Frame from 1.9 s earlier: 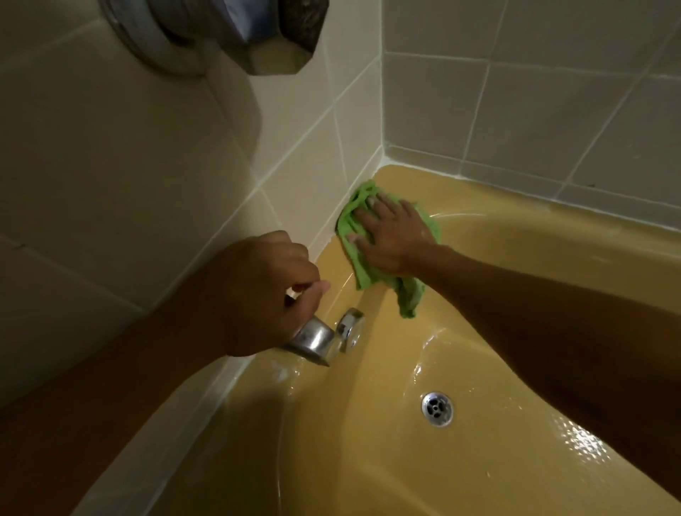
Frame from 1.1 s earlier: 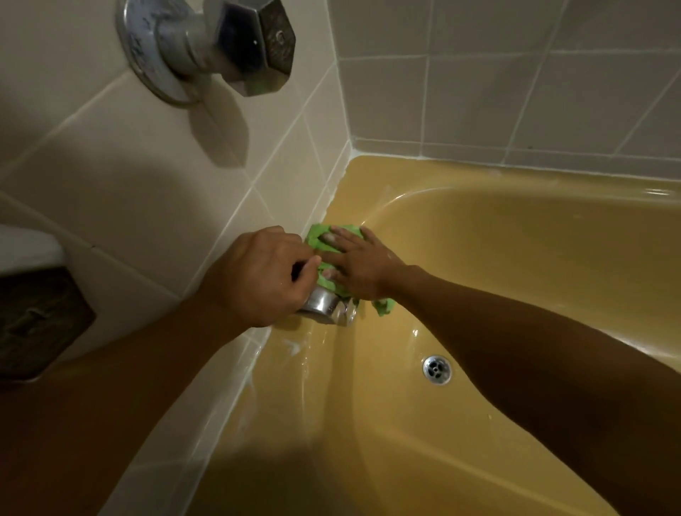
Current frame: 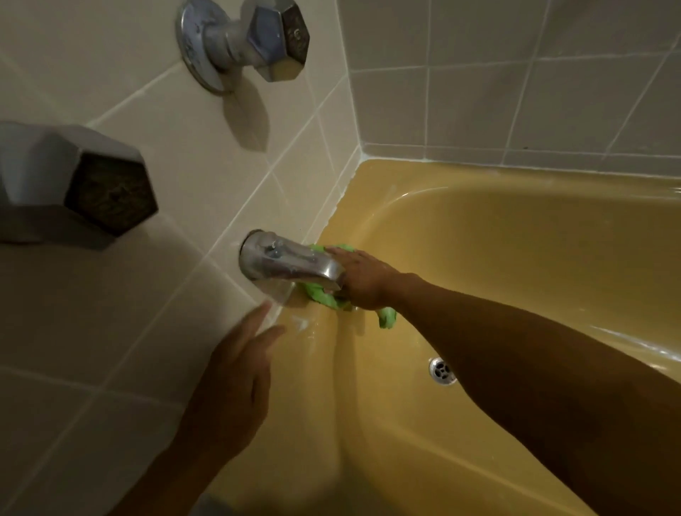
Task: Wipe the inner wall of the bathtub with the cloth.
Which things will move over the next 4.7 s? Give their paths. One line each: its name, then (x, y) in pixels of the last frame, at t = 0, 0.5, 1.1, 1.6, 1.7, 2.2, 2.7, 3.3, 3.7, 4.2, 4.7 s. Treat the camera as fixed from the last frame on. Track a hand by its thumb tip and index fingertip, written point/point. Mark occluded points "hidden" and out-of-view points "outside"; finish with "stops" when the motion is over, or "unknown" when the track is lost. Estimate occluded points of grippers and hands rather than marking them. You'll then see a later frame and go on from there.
green cleaning cloth: (328, 291) (303, 355) (286, 353) (273, 380) (268, 364) (253, 461) (274, 467) outside outside outside hidden
left hand: (267, 354)/(284, 326) (270, 444)/(281, 395) (259, 473)/(260, 427) (249, 506)/(198, 444) outside/(193, 451) (219, 510)/(206, 460) (230, 505)/(239, 494) outside outside outside unknown
right hand: (331, 287)/(319, 267) (308, 365)/(291, 346) (276, 357)/(267, 330) (268, 392)/(261, 357) (257, 395)/(256, 352) (266, 468)/(242, 434) (311, 481)/(315, 417) outside/(226, 489) outside outside unknown

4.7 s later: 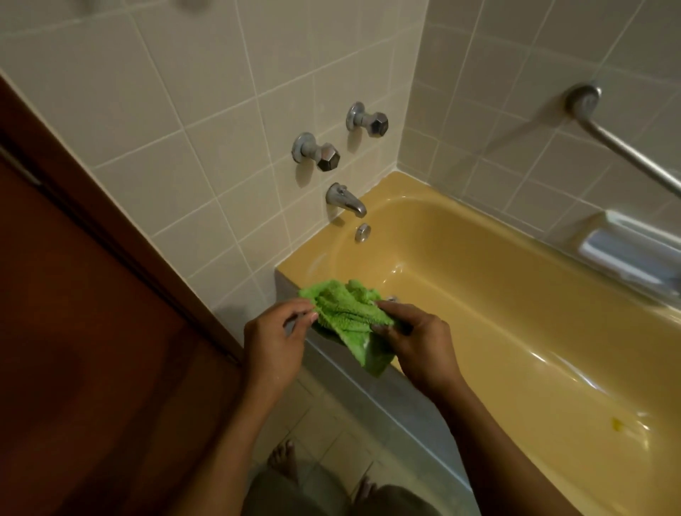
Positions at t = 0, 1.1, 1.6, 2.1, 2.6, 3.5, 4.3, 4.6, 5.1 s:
green cleaning cloth: (351, 317) (464, 330) outside outside outside hidden hidden hidden hidden
left hand: (309, 318)/(311, 308) (445, 310)/(452, 288) outside outside outside unknown
right hand: (377, 329)/(377, 304) (484, 352)/(505, 315) outside outside unknown

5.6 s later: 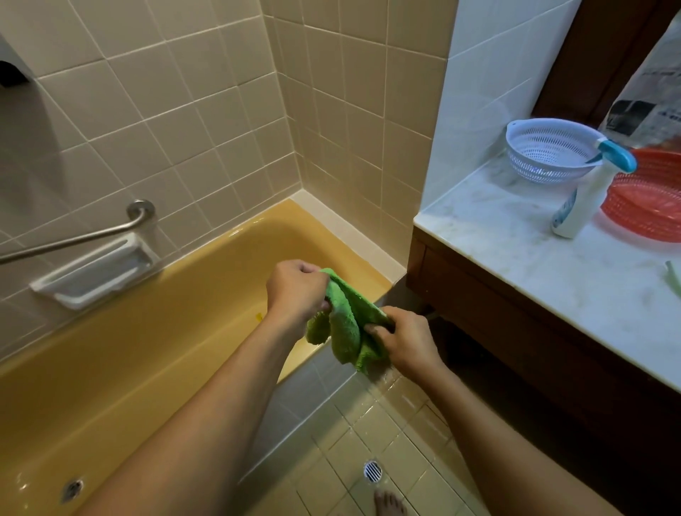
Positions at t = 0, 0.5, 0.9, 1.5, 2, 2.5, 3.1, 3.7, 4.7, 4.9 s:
green cleaning cloth: (347, 321) (360, 335) (333, 326) (352, 378) (321, 368) (318, 375) (340, 344) (349, 330) (290, 305) (241, 316)
left hand: (320, 280)/(325, 278) (320, 289)/(324, 298) (310, 264)/(310, 267) (304, 322)/(308, 323) (311, 315)/(313, 319) (301, 308)/(300, 307) (269, 300)/(288, 302) (305, 288)/(315, 286) (203, 263)/(214, 256) (177, 268)/(203, 265)
right hand: (369, 325)/(367, 327) (409, 298)/(407, 290) (333, 349)/(336, 342) (334, 343)/(326, 337) (315, 346)/(320, 324) (314, 328)/(310, 325) (350, 295)/(352, 309) (346, 269)/(346, 288) (368, 224)/(370, 226) (386, 203)/(389, 207)

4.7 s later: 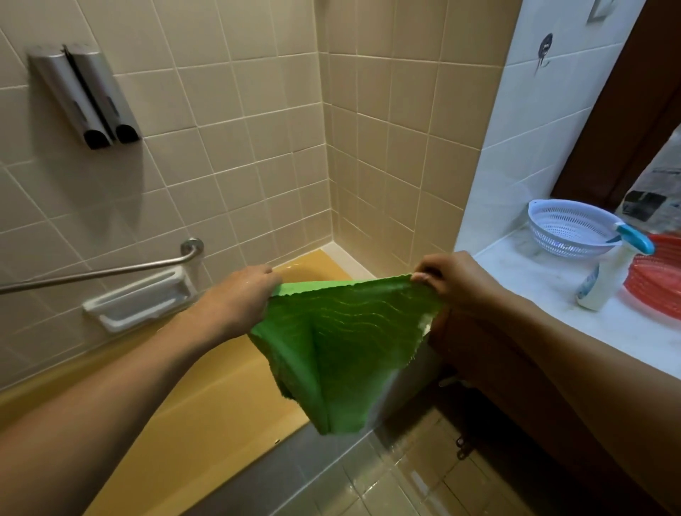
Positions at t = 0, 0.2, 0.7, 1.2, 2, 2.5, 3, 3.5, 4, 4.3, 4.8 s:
green cleaning cloth: (340, 343) (295, 348) (282, 374) (330, 352) (299, 358) (293, 382) (315, 366) (358, 347) (376, 338) (389, 332) (415, 345)
left hand: (272, 296)/(281, 291) (249, 299)/(270, 298) (291, 295)/(293, 298) (309, 304)/(312, 306) (265, 279)/(266, 291) (252, 328)/(255, 322) (222, 326)/(239, 318) (334, 313)/(356, 309) (356, 297)/(361, 282) (379, 287)/(386, 301) (403, 294)/(414, 285)
right hand: (415, 277)/(415, 279) (432, 261)/(434, 264) (291, 333)/(296, 323) (366, 305)/(360, 306) (385, 307)/(378, 302) (386, 323)/(382, 328) (397, 308)/(386, 303) (372, 294)/(349, 258) (381, 288)/(377, 286) (388, 287)/(380, 285) (406, 283)/(403, 281)

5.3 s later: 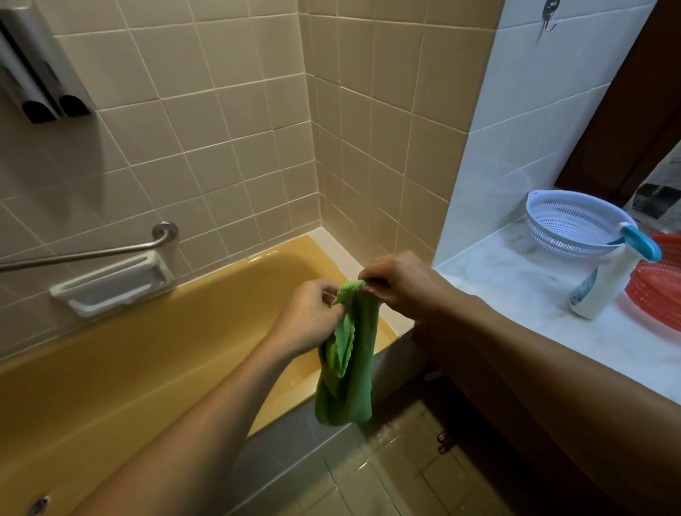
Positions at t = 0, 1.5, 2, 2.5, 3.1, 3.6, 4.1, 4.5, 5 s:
green cleaning cloth: (348, 356) (358, 329) (312, 330) (311, 282) (325, 314) (302, 395) (350, 387) (359, 430) (370, 436)
left hand: (346, 301)/(348, 294) (333, 276)/(334, 270) (293, 298)/(297, 278) (289, 328)/(295, 327) (249, 354)/(246, 366) (305, 342)/(309, 341) (341, 366)/(344, 363) (354, 417)/(354, 383) (351, 423)/(346, 420)
right hand: (361, 284)/(358, 282) (374, 279)/(370, 254) (304, 251)/(300, 245) (299, 183)/(292, 181) (378, 205)/(379, 204) (322, 346)/(319, 337) (350, 379)/(350, 360) (369, 402)/(362, 395) (391, 428)/(386, 416)

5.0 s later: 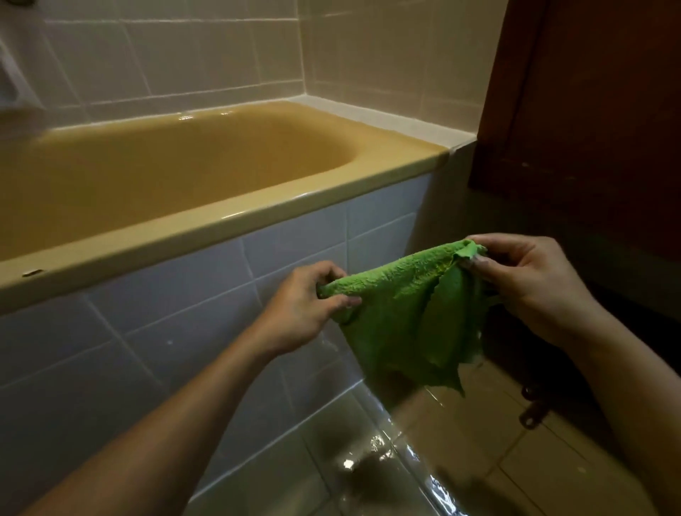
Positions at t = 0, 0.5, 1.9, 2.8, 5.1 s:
green cleaning cloth: (413, 314) (359, 264) (351, 241) (302, 314) (231, 451)
left hand: (361, 301)/(350, 293) (346, 202)/(339, 194) (326, 191)/(353, 170) (269, 210)/(300, 187) (70, 310)/(132, 242)
right hand: (478, 262)/(456, 246) (418, 220)/(418, 210) (335, 217)/(377, 193) (298, 292)/(338, 278) (238, 418)/(273, 420)

